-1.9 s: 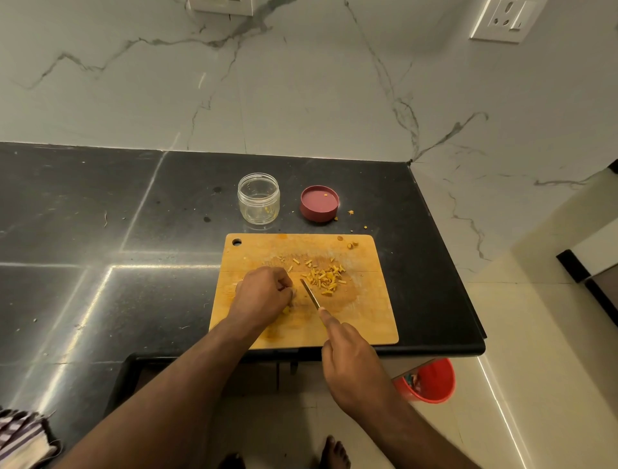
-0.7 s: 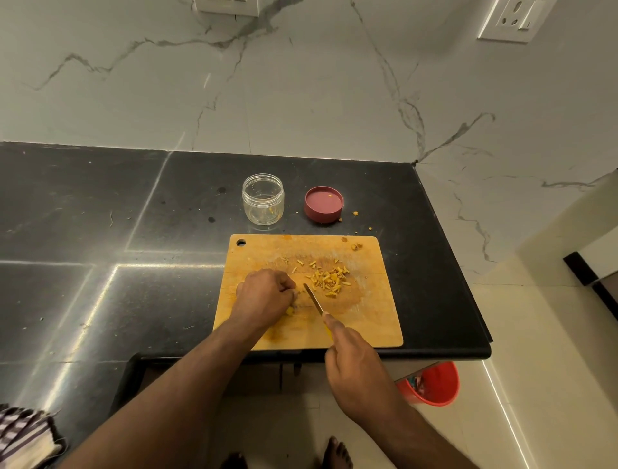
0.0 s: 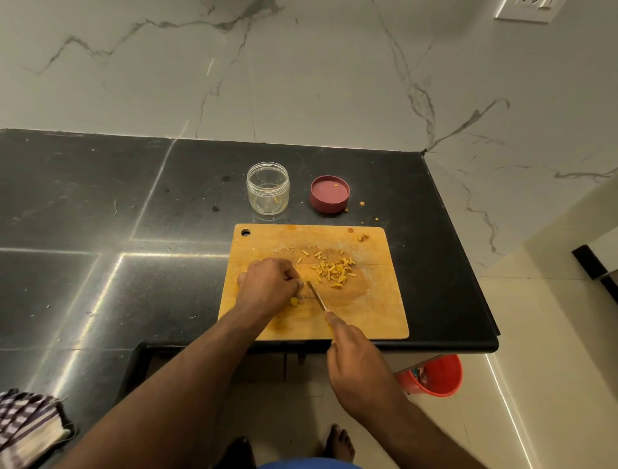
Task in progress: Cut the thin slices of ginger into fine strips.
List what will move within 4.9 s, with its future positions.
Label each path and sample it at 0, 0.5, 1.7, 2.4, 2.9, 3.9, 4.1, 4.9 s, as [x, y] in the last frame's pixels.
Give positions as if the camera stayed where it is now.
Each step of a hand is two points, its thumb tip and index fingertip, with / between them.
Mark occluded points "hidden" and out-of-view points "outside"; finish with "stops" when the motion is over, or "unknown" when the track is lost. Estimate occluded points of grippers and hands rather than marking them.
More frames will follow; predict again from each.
yellow-handled knife: [323, 308] [312, 299] [321, 308] [328, 307] [331, 303] [330, 308] [342, 310] [353, 326]
thin ginger slice: [301, 284] [301, 283] [299, 282] [299, 278] [310, 272] hidden hidden hidden
left hand: [299, 278]/[299, 281] [297, 277]/[299, 279] [291, 279]/[295, 279] [291, 276]/[293, 277] [256, 270]/[265, 264] [266, 273]/[269, 270] [267, 273]/[269, 269] [261, 272]/[264, 270]
right hand: [328, 336]/[325, 300] [318, 327]/[313, 293] [326, 334]/[322, 297] [334, 334]/[329, 299] [339, 331]/[333, 298] [345, 334]/[335, 303] [351, 332]/[342, 303] [375, 343]/[358, 326]

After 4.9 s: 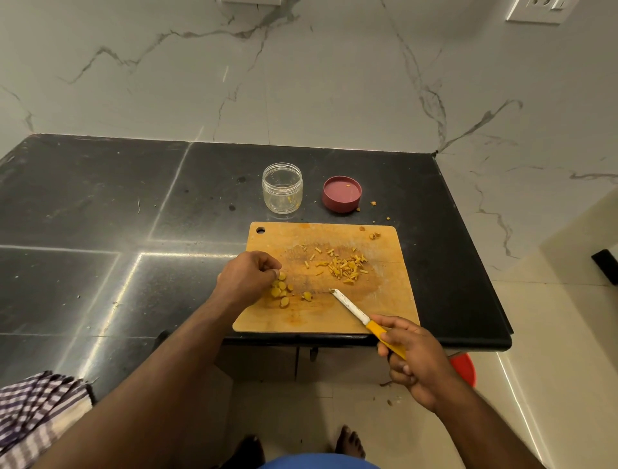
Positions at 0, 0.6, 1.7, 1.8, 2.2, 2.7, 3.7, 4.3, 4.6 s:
yellow-handled knife: [365, 320] [366, 293] [385, 296] [385, 295] [388, 292] [365, 288] [348, 295] [347, 297] [346, 303]
thin ginger slice: hidden hidden hidden hidden hidden hidden [276, 287] [287, 275] [311, 277]
left hand: [276, 267]/[279, 265] [275, 266]/[278, 264] [335, 270]/[334, 272] [337, 249]/[338, 249] [317, 237]/[320, 226] [274, 254]/[275, 249] [279, 290]/[281, 282] [284, 277]/[293, 271] [306, 276]/[312, 274]
right hand: [386, 336]/[370, 320] [376, 318]/[361, 294] [392, 312]/[386, 291] [392, 310]/[387, 290] [393, 307]/[389, 288] [374, 302]/[367, 283] [356, 309]/[349, 288] [356, 312]/[348, 291] [356, 318]/[345, 295]

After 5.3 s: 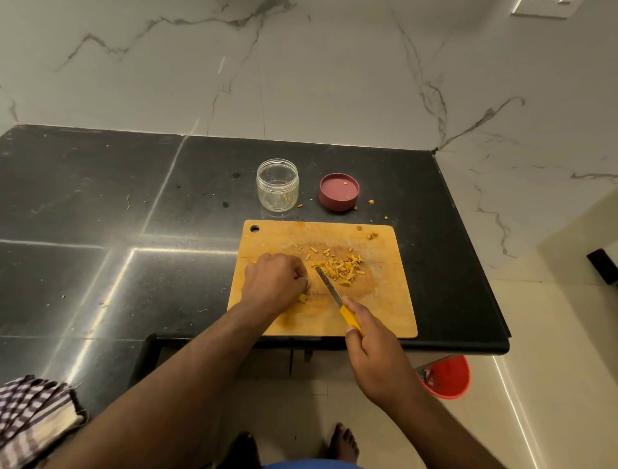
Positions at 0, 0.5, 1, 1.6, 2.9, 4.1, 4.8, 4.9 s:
yellow-handled knife: [341, 304] [338, 304] [326, 298] [328, 301] [330, 308] [323, 306] [343, 298] [332, 303]
thin ginger slice: [308, 283] [309, 283] [311, 282] [310, 280] [309, 280] [307, 277] [324, 268] hidden
left hand: [307, 278]/[306, 278] [307, 274]/[306, 273] [307, 273]/[306, 275] [305, 273]/[305, 275] [303, 275]/[303, 278] [302, 277]/[301, 279] [265, 267]/[277, 262] [261, 265]/[274, 261]
right hand: [347, 323]/[341, 291] [345, 325]/[339, 290] [332, 326]/[328, 289] [333, 329]/[330, 291] [335, 337]/[332, 298] [331, 339]/[327, 301] [350, 328]/[345, 292] [339, 332]/[333, 297]

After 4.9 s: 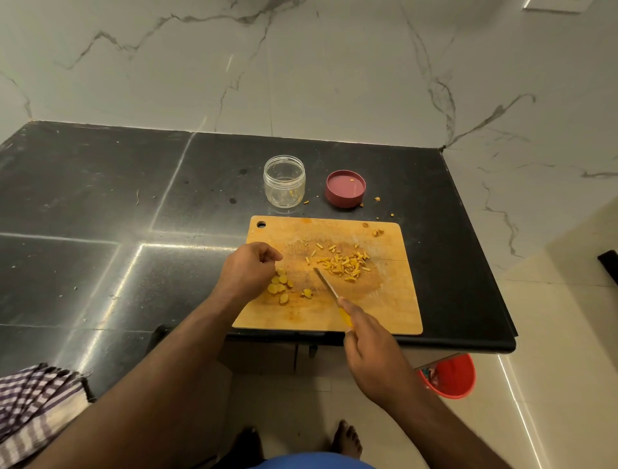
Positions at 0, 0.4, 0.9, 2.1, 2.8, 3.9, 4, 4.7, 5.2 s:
yellow-handled knife: [337, 298] [343, 296] [323, 289] [334, 295] [340, 298] [325, 294] stops
thin ginger slice: hidden [279, 276] [286, 267] [313, 276] [315, 276] [312, 276] [312, 277] [311, 276] [319, 276]
left hand: [268, 260]/[280, 257] [276, 272]/[282, 267] [281, 267]/[287, 263] [312, 271]/[310, 268] [309, 271]/[310, 271] [306, 271]/[308, 272] [306, 271]/[307, 273] [307, 271]/[302, 267] [291, 261]/[297, 259]
right hand: [344, 327]/[338, 293] [350, 321]/[344, 288] [331, 310]/[324, 278] [341, 320]/[337, 284] [345, 326]/[341, 289] [330, 321]/[328, 286] [333, 329]/[330, 292] stops

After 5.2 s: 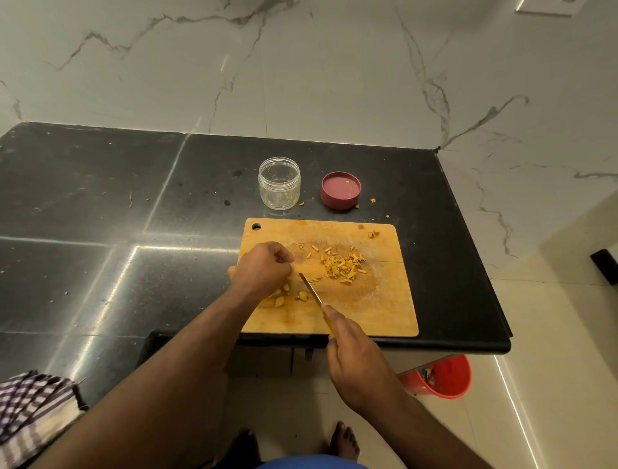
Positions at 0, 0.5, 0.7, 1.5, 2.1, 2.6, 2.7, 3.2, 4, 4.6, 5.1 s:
yellow-handled knife: [319, 302] [330, 308] [342, 304] [341, 304] [333, 299] [325, 292] [325, 294] [329, 294] [328, 295] [341, 293] [322, 291]
left hand: [286, 264]/[292, 262] [266, 266]/[283, 258] [260, 260]/[276, 254] [301, 264]/[314, 263] [305, 271]/[309, 264] [305, 273]/[308, 270] stops
right hand: [328, 333]/[323, 297] [340, 335]/[334, 300] [350, 330]/[345, 295] [349, 327]/[343, 294] [341, 321]/[336, 288] [330, 321]/[327, 286] [331, 324]/[328, 289] [334, 323]/[331, 287] [331, 323]/[329, 285] [343, 322]/[340, 287] [328, 319]/[325, 285]

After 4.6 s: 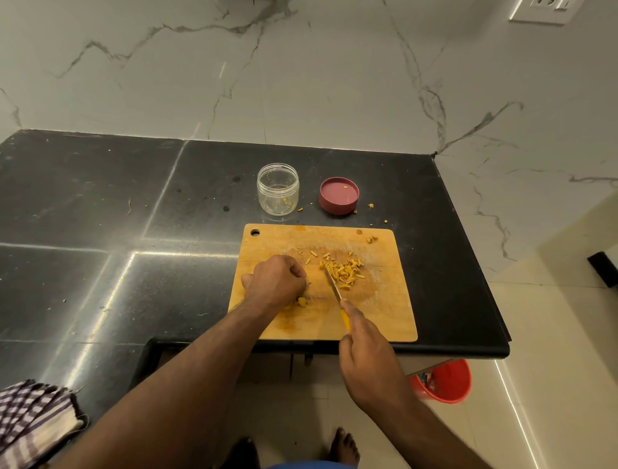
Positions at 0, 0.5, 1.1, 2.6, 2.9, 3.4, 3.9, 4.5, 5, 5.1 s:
yellow-handled knife: [340, 299] [321, 297] [326, 302] [329, 312] [321, 300] [329, 314] [320, 307] [318, 300] [336, 305] [337, 306]
left hand: [303, 278]/[303, 277] [303, 278]/[305, 278] [300, 278]/[304, 279] [300, 278]/[299, 273] [299, 278]/[299, 273] [300, 278]/[298, 271] [291, 274]/[291, 272] [274, 268]/[285, 267] [304, 296]/[305, 289] [305, 294]/[306, 291]
right hand: [342, 328]/[339, 293] [327, 325]/[324, 290] [331, 330]/[329, 293] [335, 336]/[332, 301] [329, 327]/[325, 292] [339, 341]/[333, 305] [330, 335]/[325, 300] [329, 329]/[323, 294] [343, 330]/[337, 296] [344, 331]/[339, 297]

